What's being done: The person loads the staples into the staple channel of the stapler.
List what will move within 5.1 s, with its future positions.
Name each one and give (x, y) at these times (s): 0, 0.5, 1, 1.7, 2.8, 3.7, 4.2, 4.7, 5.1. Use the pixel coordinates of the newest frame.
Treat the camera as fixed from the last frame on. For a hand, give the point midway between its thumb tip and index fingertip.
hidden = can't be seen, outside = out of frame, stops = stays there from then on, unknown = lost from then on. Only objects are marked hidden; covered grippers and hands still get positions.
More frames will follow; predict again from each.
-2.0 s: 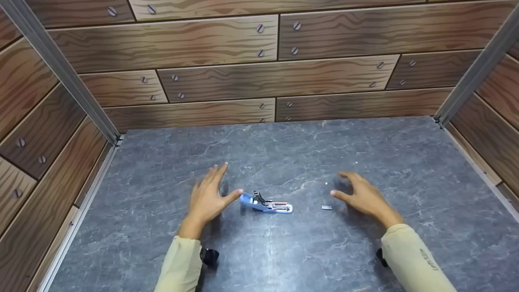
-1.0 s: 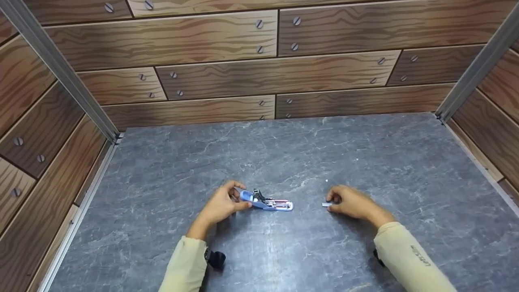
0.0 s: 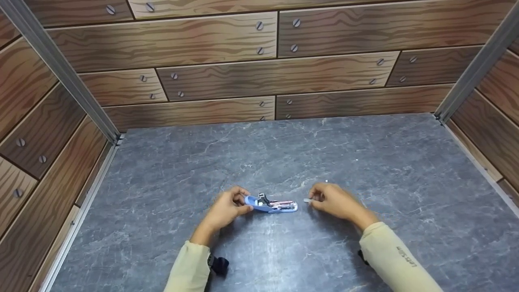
strip of silver staples: (308, 200) (293, 203) stops
right hand: (317, 204) (302, 206) stops

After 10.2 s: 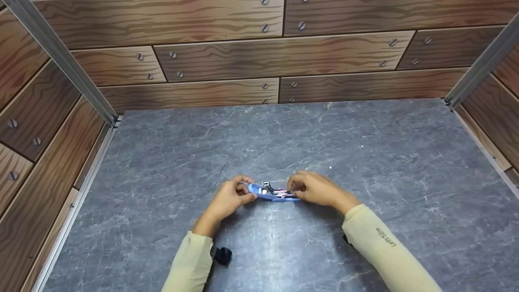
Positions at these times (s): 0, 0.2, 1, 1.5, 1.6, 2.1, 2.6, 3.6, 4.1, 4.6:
small blue stapler: (273, 194) (273, 194) (273, 194) (272, 194) (273, 194) (273, 194) (273, 193) (274, 194) (277, 192) (283, 191)
left hand: (263, 193) (263, 194) (264, 194) (263, 194) (263, 194) (263, 194) (263, 194) (264, 193) (267, 190) (281, 187)

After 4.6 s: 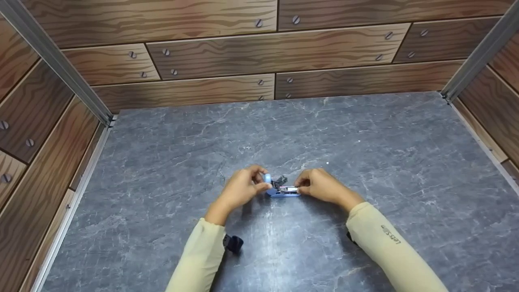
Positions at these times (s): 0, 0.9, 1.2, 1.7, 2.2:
left hand: (278, 184) (297, 185) (301, 186) (301, 187) (293, 187)

